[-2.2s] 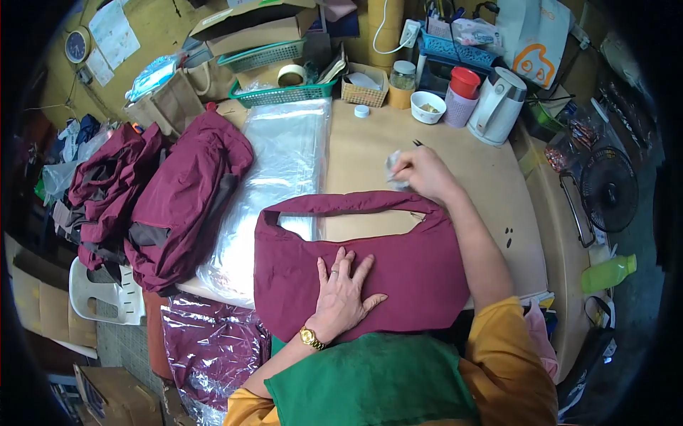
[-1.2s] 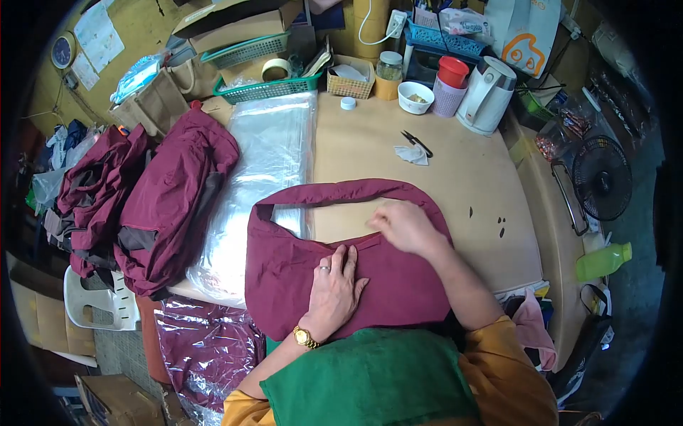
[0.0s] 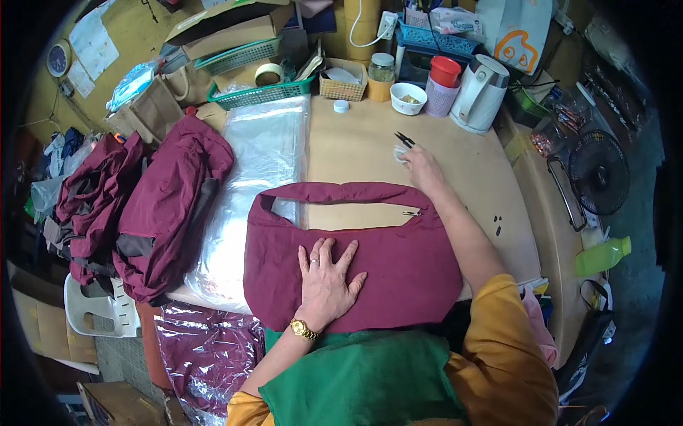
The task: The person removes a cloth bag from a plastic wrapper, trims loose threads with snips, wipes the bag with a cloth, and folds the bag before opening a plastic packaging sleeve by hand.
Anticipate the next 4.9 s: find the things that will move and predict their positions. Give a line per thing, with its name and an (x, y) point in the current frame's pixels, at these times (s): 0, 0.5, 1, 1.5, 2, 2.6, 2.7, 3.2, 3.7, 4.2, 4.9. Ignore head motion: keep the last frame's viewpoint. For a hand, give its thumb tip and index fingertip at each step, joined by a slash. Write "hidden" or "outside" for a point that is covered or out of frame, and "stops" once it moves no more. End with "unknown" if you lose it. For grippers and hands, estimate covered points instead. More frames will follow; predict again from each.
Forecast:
maroon cloth shoulder bag: (352, 273) (352, 273) (352, 273) (343, 273) (348, 280) (355, 272) (357, 268) (341, 223) (343, 234) (340, 230) (345, 245)
small white wiping cloth: (402, 154) (364, 233) (346, 232) (364, 222) (368, 231) (395, 142) stops
left hand: (364, 276)/(354, 243) (369, 278)/(355, 243) (369, 277)/(352, 243) (347, 263)/(329, 219) (350, 280)/(334, 245) (255, 222)/(250, 214) (249, 211)/(244, 207) (269, 275)/(276, 252) (267, 257)/(264, 246) (243, 285)/(243, 279) (319, 277)/(299, 243)
right hand: (409, 161)/(404, 156) (371, 236)/(370, 232) (352, 234)/(350, 233) (371, 227)/(368, 221) (376, 232)/(373, 231) (424, 203)/(425, 198) (428, 197)/(432, 190) (433, 247)/(431, 239) (423, 234)/(429, 226) (449, 250)/(444, 246) (376, 269)/(382, 228)

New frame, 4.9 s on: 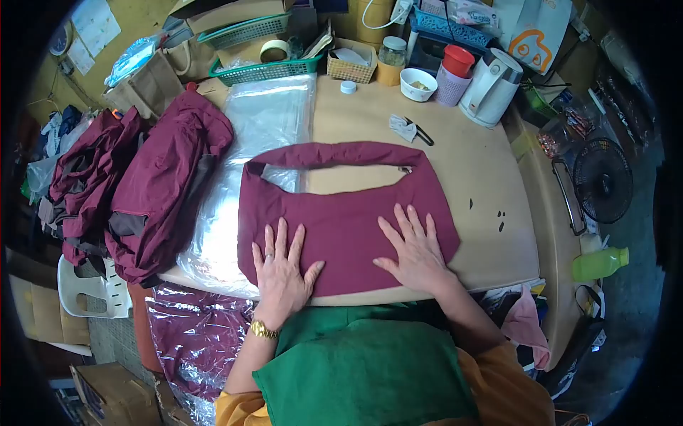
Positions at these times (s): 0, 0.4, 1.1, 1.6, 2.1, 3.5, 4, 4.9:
maroon cloth shoulder bag: (347, 230) (350, 226) (341, 225) (347, 247) (352, 243) (352, 269) (348, 269) (367, 263)
left hand: (318, 262)/(299, 226) (265, 155)/(287, 164) (244, 182)/(264, 176) (275, 215)/(299, 240) (278, 225)/(271, 218) (338, 206)/(347, 237) (333, 206)/(339, 217) (288, 189)/(309, 189)
right hand: (377, 256)/(385, 214) (410, 137)/(379, 157) (372, 186)/(360, 206) (267, 186)/(284, 188) (287, 172)/(303, 181) (330, 182)/(340, 182) (350, 196)/(364, 194) (413, 189)/(416, 201)

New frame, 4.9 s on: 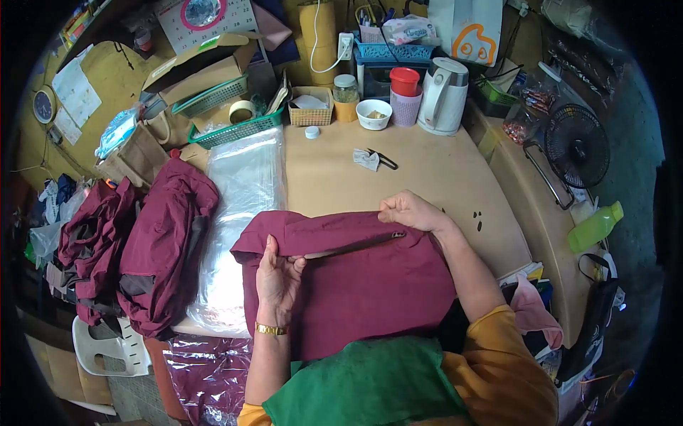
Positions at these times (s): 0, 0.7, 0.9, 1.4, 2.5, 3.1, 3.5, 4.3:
maroon cloth shoulder bag: (347, 288) (341, 287) (342, 288) (339, 272) (342, 237) (338, 227) stops
left hand: (267, 237)/(284, 234) (302, 222)/(318, 224) (328, 267)/(311, 240) (308, 342)/(320, 297) (264, 297)/(241, 268) (225, 293)/(222, 298) (246, 276)/(233, 250) (221, 253)/(223, 257)
right hand: (376, 214)/(383, 224) (374, 203)/(375, 205) (369, 246)/(366, 225) (398, 323)/(382, 281) (382, 274)/(375, 238) (224, 279)/(224, 274) (290, 280)/(277, 251) (309, 250)/(312, 218)

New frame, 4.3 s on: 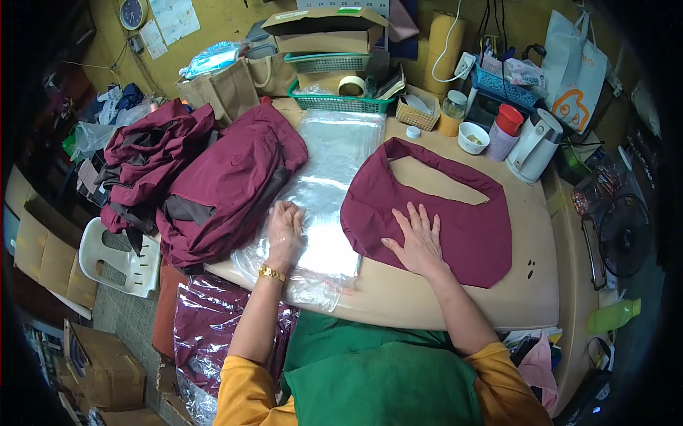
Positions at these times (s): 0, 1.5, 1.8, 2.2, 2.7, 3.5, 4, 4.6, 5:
clear plastic packaging sleeve: (320, 202) (314, 213) (305, 229) (204, 294) (239, 316) (340, 312) (347, 317) (374, 310) (382, 304)
left hand: (297, 211)/(297, 215) (268, 269)/(275, 262) (261, 278)/(271, 270) (84, 337)/(77, 308) (340, 311)/(346, 294) (422, 267)/(409, 271) (430, 286)/(430, 285) (292, 238)/(302, 249) (285, 257)/(307, 258)
right hand: (387, 240)/(400, 211) (281, 266)/(277, 237) (294, 259)/(298, 248) (290, 252)/(285, 239) (330, 270)/(311, 288) (437, 248)/(433, 252) (452, 238)/(445, 248) (479, 276)/(477, 279) (491, 282)/(485, 293)

